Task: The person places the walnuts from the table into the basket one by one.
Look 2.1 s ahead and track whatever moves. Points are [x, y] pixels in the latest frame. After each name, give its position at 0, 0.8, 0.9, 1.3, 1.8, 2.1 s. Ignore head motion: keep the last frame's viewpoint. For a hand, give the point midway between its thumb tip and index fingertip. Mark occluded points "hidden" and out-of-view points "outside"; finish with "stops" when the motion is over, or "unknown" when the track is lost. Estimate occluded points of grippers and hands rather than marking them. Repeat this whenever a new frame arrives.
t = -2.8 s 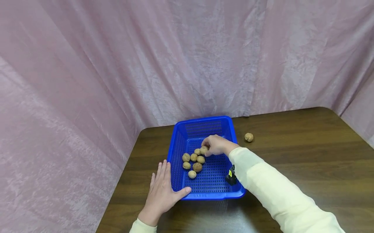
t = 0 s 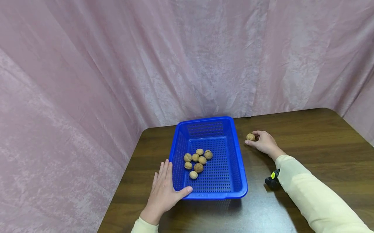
brown walnut: hidden [252, 137] [253, 137] [250, 134] [238, 133] hidden

